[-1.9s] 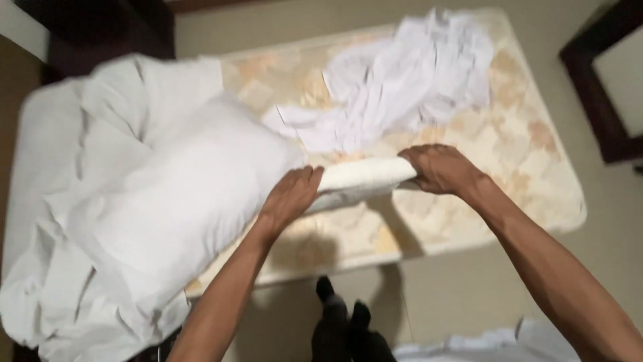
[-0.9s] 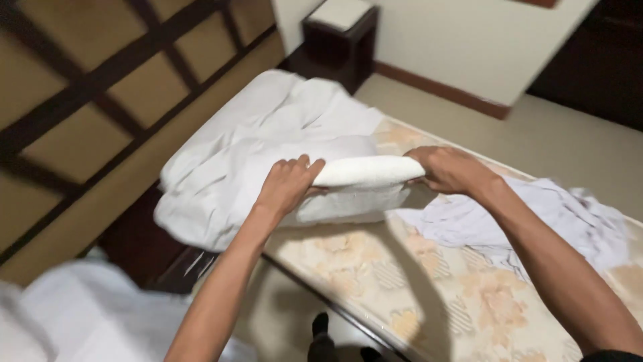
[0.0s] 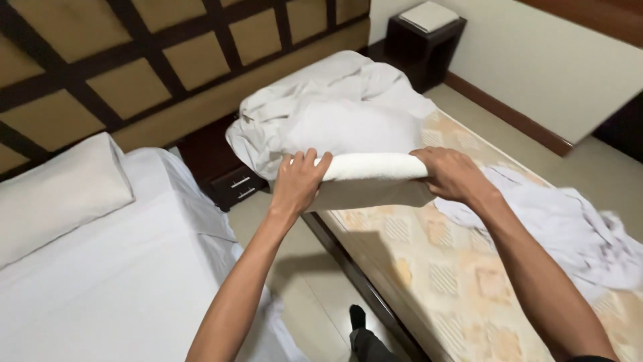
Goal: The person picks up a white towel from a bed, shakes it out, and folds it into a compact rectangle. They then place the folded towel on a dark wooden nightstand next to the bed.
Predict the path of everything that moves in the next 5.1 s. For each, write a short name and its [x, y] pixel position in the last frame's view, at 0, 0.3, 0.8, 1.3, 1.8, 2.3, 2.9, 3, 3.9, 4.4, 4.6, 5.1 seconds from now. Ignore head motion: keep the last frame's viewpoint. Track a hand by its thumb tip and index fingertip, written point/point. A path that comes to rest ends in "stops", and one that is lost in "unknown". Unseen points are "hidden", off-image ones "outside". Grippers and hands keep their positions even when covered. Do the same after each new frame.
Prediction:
folded white towel: [372, 181] [419, 231] [564, 306] outside outside outside outside outside outside outside outside outside
left hand: [310, 177]/[324, 157] [354, 217]/[370, 197] [484, 289]/[500, 273] outside outside outside outside outside outside outside outside outside
right hand: [421, 181]/[407, 159] [478, 231]/[463, 206] outside/[621, 279] outside outside outside outside outside outside outside outside outside

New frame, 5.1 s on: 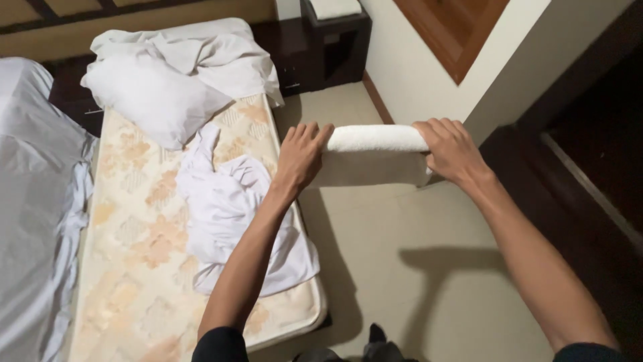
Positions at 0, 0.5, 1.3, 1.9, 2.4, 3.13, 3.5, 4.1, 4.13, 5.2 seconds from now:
folded white towel: [374, 155] [395, 126] [360, 50] [364, 4] outside outside outside [341, 3] [341, 3] [340, 15]
left hand: [312, 149]/[328, 132] [352, 109]/[366, 92] [324, 26]/[333, 6] outside outside outside outside outside outside outside
right hand: [434, 156]/[414, 130] [459, 110]/[441, 89] [402, 14]/[389, 1] outside outside outside outside outside outside outside

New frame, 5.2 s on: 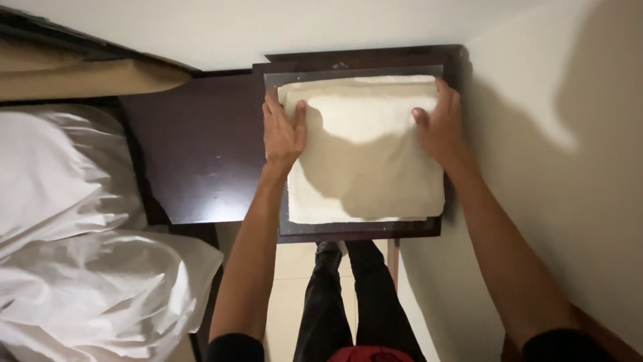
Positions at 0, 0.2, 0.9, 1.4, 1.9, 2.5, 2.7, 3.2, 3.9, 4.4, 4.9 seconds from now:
folded white towel: [364, 154] [367, 154] [370, 146] [372, 139] [371, 139] [375, 152] [374, 149] [383, 150] stops
left hand: [305, 104]/[275, 91] [303, 91]/[282, 95] [294, 95]/[278, 99] [313, 167]/[285, 158] [308, 189]/[292, 184] [299, 205]/[295, 200] [294, 204]/[293, 200] [354, 207]/[345, 175] [362, 166]/[348, 131] [373, 141]/[356, 110] [381, 129]/[374, 92]
right hand: [412, 110]/[437, 80] [431, 95]/[453, 79] [435, 93]/[460, 75] [431, 169]/[455, 153] [437, 191]/[452, 186] [446, 202]/[453, 199] [443, 203]/[451, 200] [417, 217]/[419, 182] [395, 162]/[413, 131] [391, 146]/[407, 119] [394, 128]/[410, 96]

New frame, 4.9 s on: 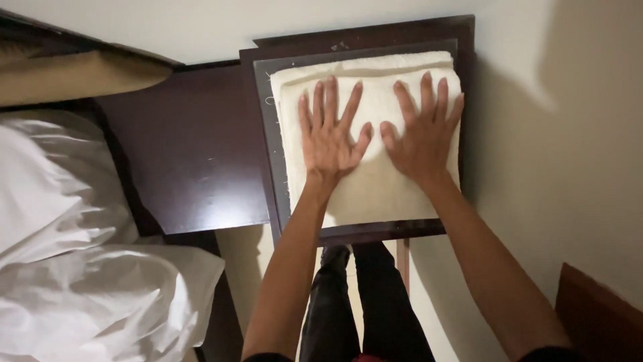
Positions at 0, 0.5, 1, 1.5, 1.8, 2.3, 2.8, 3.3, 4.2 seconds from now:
left hand: [369, 125]/[357, 83] [379, 122]/[365, 77] [376, 123]/[361, 80] [339, 114]/[309, 75] [334, 117]/[304, 80] [361, 155]/[347, 115] [361, 184]/[349, 143] [373, 216]/[361, 171] [349, 231]/[336, 197]
right hand: [383, 123]/[400, 86] [384, 116]/[395, 79] [380, 112]/[379, 79] [397, 107]/[411, 67] [394, 111]/[407, 72] [391, 132]/[402, 98] [389, 175]/[406, 140] [385, 203]/[410, 162] [395, 221]/[422, 184]

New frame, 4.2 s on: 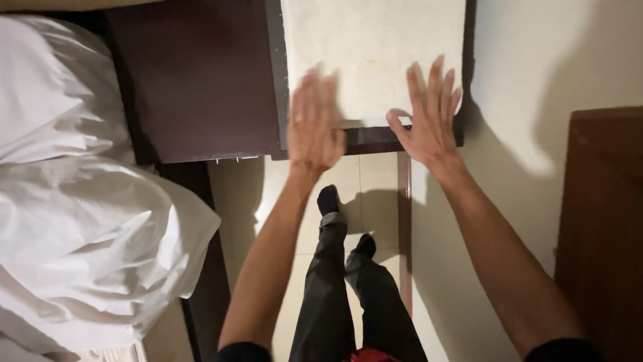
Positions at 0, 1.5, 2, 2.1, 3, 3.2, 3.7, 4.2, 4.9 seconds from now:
left hand: [339, 119]/[326, 76] [290, 102]/[329, 77] [377, 94]/[380, 59] [376, 94]/[379, 59] [386, 40]/[374, 1] [388, 41]/[375, 2] [354, 75]/[326, 30] [319, 170]/[278, 98] outside
right hand: [387, 115]/[415, 68] [436, 113]/[441, 85] [395, 89]/[414, 47] [395, 90]/[413, 49] [388, 35]/outside [388, 36]/outside [403, 65]/[435, 19] [498, 139]/[581, 63] outside

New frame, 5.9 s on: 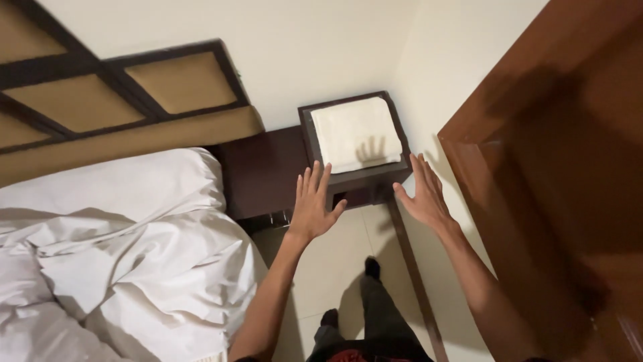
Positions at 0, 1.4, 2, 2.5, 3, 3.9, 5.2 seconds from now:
left hand: [344, 202]/[327, 164] [358, 155]/[348, 142] [354, 154]/[343, 144] [357, 156]/[345, 144] [351, 160]/[339, 147] [313, 191]/[299, 159] outside
right hand: [396, 186]/[414, 154] [363, 156]/[364, 140] [358, 153]/[361, 138] [358, 153]/[362, 139] [368, 157]/[375, 140] [374, 180]/[389, 151] outside

